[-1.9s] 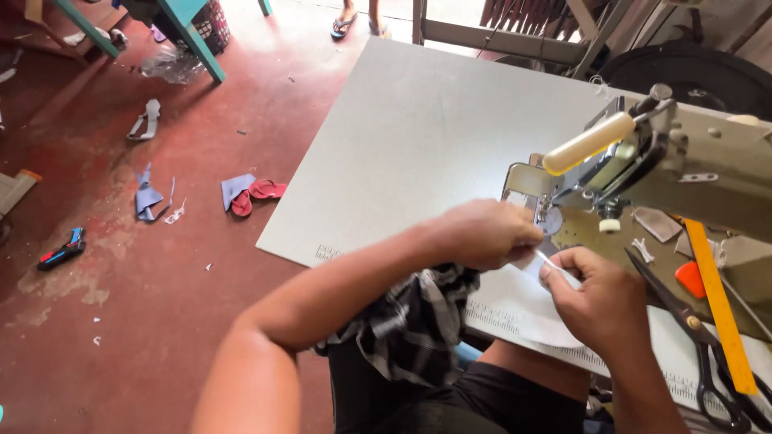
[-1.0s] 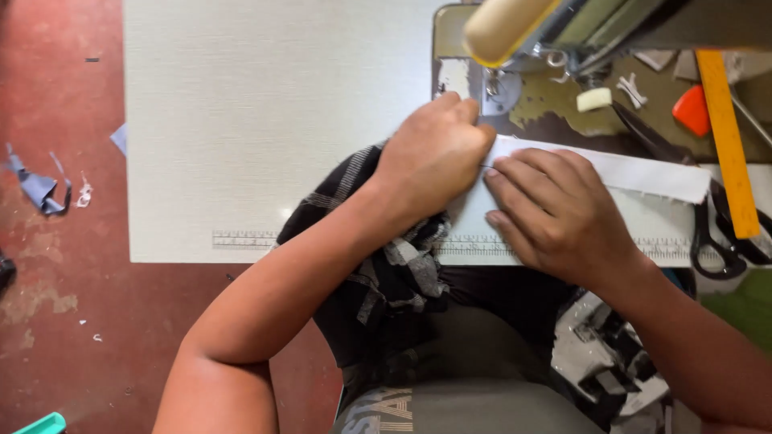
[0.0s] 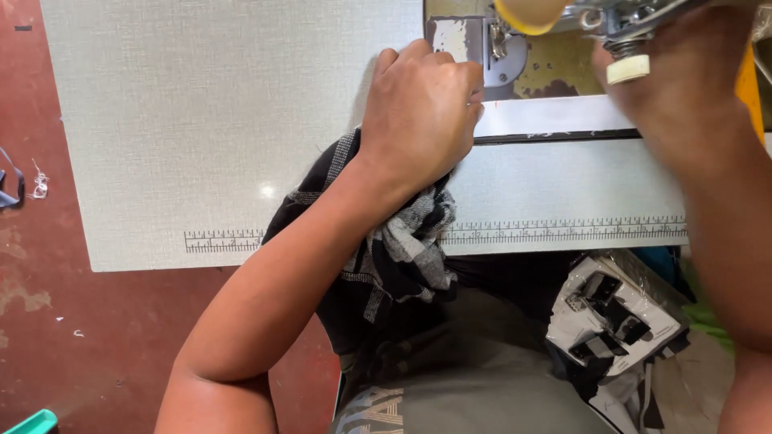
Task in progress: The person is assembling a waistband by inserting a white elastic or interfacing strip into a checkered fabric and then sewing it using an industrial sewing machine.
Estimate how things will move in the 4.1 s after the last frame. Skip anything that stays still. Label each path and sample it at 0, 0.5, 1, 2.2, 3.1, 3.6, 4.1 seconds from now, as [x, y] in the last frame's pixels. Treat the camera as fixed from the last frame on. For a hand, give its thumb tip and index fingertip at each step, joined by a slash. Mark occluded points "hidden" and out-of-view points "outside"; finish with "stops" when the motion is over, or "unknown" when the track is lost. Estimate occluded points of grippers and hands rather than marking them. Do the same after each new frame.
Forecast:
white waistband strip: [585, 116] [599, 110] [629, 103] [641, 97] [647, 116] [653, 121] [633, 119]
black and white checkered fabric: [386, 247] [384, 239] [398, 228] [400, 223] stops
left hand: [468, 109]/[463, 109] [467, 101]/[463, 116] [500, 101]/[485, 100] [506, 118]/[481, 108] [488, 97]/[470, 94] unknown

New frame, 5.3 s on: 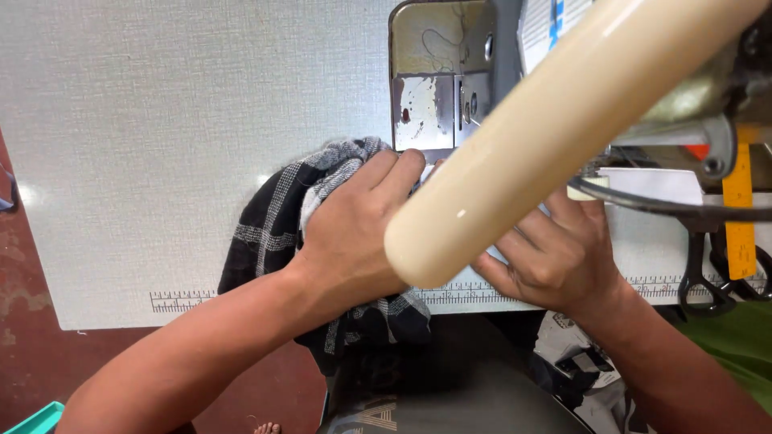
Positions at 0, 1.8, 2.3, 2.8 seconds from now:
white waistband strip: [621, 186] hidden hidden [470, 137]
black and white checkered fabric: [308, 235] hidden hidden [369, 261]

